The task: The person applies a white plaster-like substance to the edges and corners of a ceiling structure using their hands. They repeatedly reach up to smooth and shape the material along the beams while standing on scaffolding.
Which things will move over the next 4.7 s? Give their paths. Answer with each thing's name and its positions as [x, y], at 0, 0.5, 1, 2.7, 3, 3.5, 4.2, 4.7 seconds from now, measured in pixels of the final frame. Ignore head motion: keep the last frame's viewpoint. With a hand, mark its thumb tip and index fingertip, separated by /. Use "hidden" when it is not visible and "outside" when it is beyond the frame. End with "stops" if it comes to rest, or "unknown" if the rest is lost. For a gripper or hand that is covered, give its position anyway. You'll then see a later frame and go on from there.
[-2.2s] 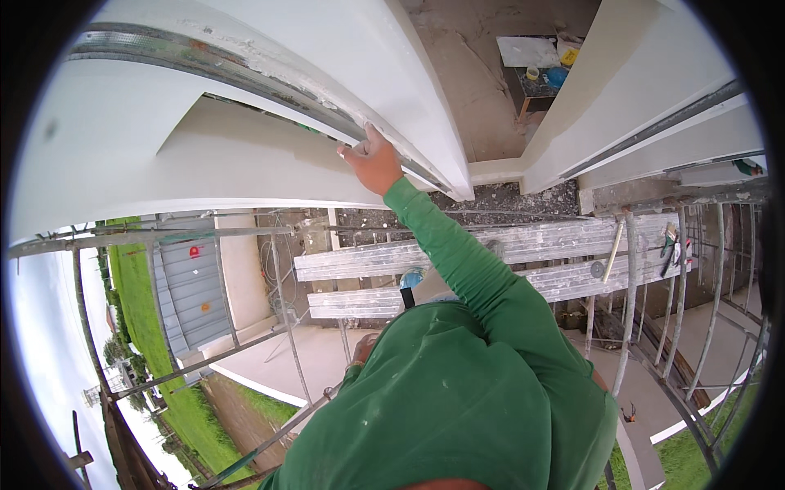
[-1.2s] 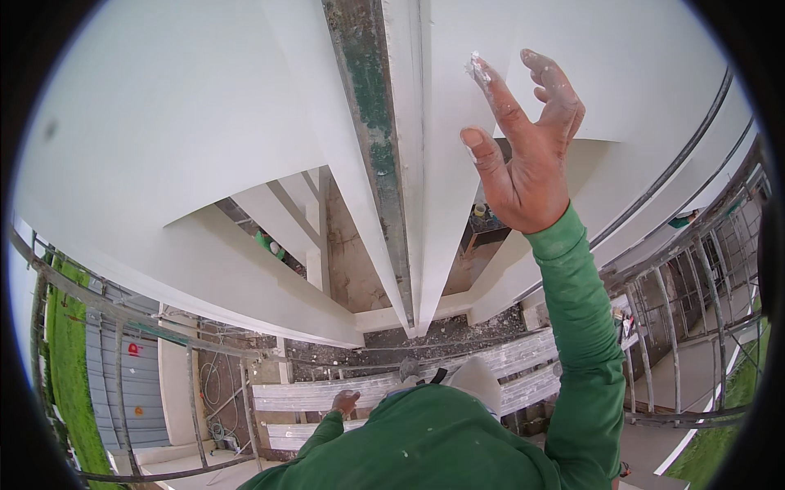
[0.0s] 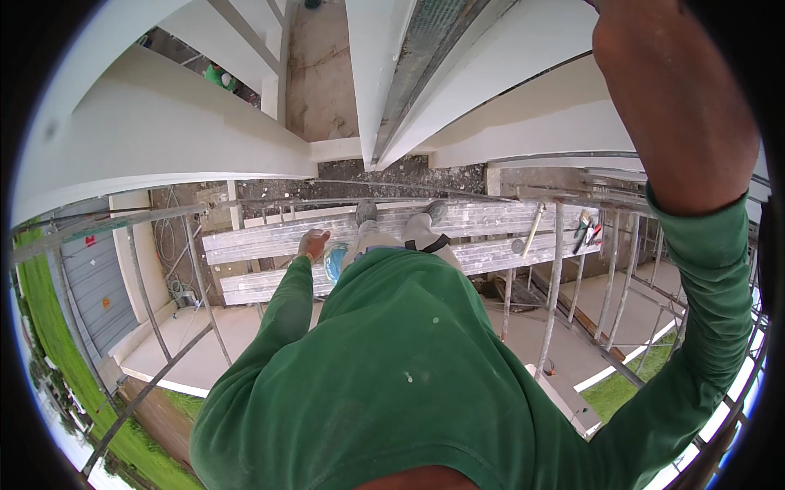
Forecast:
left hand: [330, 228]/[324, 229] [343, 224]/[339, 227] [385, 229]/[382, 229] [308, 285]/[308, 291] [300, 275]/[302, 278] [295, 199]/[293, 201] [327, 235]/[321, 236] [315, 266]/[314, 268]

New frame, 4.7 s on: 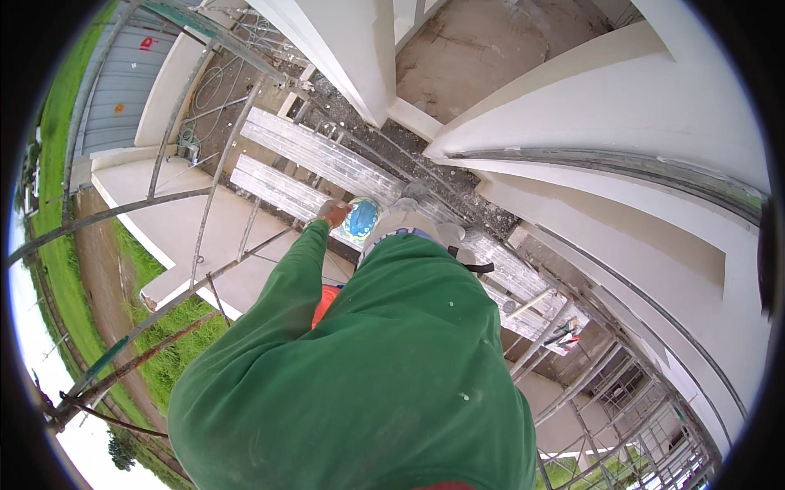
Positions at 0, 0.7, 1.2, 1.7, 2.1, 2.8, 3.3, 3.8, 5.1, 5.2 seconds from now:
left hand: [352, 206]/[348, 206] [328, 249]/[328, 249] [316, 266]/[309, 263] [244, 162]/[233, 154] [202, 82]/[180, 71] [210, 77]/[201, 85] [215, 81]/[209, 90] [213, 77]/[208, 90] [209, 76]/[206, 83] [209, 77]/[206, 83]
right hand: [489, 310]/[491, 307] [516, 283]/[511, 282] [499, 262]/[493, 261] [481, 236]/[477, 234] [441, 220]/[440, 220] [433, 201]/[440, 213] [435, 117]/[446, 117] unknown

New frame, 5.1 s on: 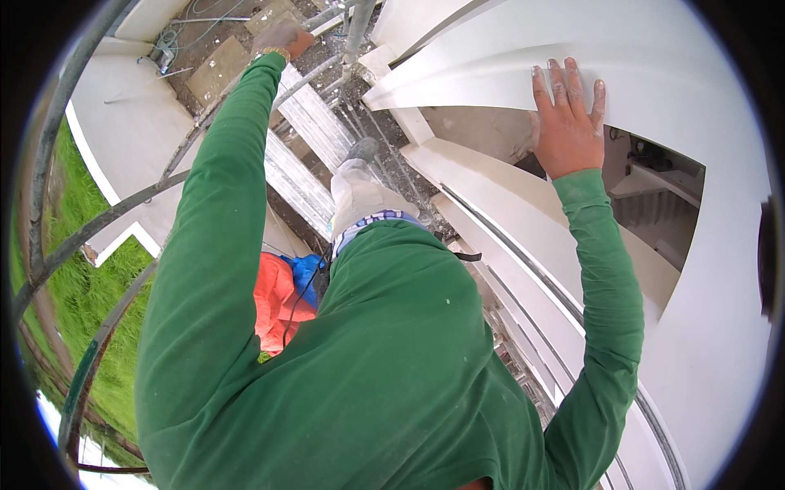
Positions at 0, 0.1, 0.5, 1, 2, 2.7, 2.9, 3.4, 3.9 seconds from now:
left hand: [306, 34]/[291, 36] [305, 34]/[290, 36] [307, 37]/[291, 37] [303, 38]/[286, 37] [405, 146]/[422, 104] [454, 226]/[461, 210] [454, 238]/[452, 227] [494, 313]/[492, 303] [465, 298]/[461, 290]
right hand: [544, 110]/[540, 72] [534, 104]/[526, 70] [476, 121]/[476, 110] [458, 269]/[460, 270] [355, 298]/[355, 302] [390, 337]/[380, 335] [376, 335]/[368, 338] [460, 404]/[460, 407] [500, 400]/[497, 401]

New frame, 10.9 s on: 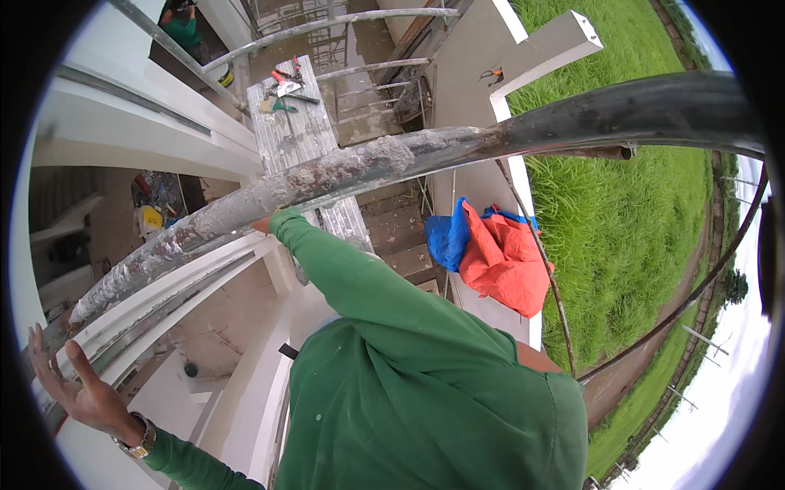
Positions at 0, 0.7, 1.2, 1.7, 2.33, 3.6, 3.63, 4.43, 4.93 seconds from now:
left hand: [73, 323]/[50, 305] [113, 232]/[119, 247] [116, 231]/[117, 233] [115, 230]/[118, 209] [106, 221]/[106, 225] [106, 226]/[110, 235] [106, 226]/[111, 242] [109, 264]/[113, 261] [109, 263]/[115, 272]
right hand: [248, 220]/[263, 213] [308, 235]/[317, 234] [404, 380]/[407, 384] [417, 345]/[416, 345] [416, 358]/[417, 364] [431, 354]/[427, 358] [433, 355]/[428, 360] [455, 300]/[450, 305] [414, 290]/[422, 302]

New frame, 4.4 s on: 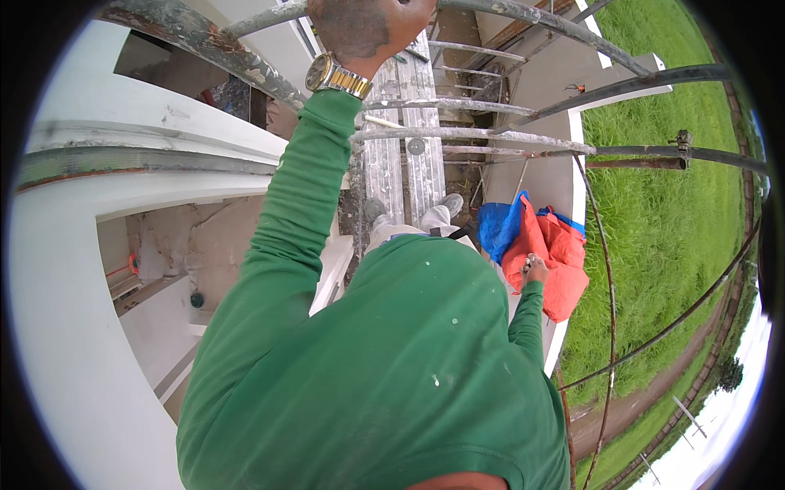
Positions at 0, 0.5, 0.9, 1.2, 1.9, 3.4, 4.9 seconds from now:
left hand: outside outside outside outside outside [459, 33]/[416, 12] [441, 30]/[427, 15]
right hand: [535, 253]/[530, 256] [518, 220]/[521, 234] [515, 210]/[514, 209] [504, 207]/[504, 206] [497, 199]/[505, 210] [189, 134]/[187, 106] [173, 121]/[180, 114]

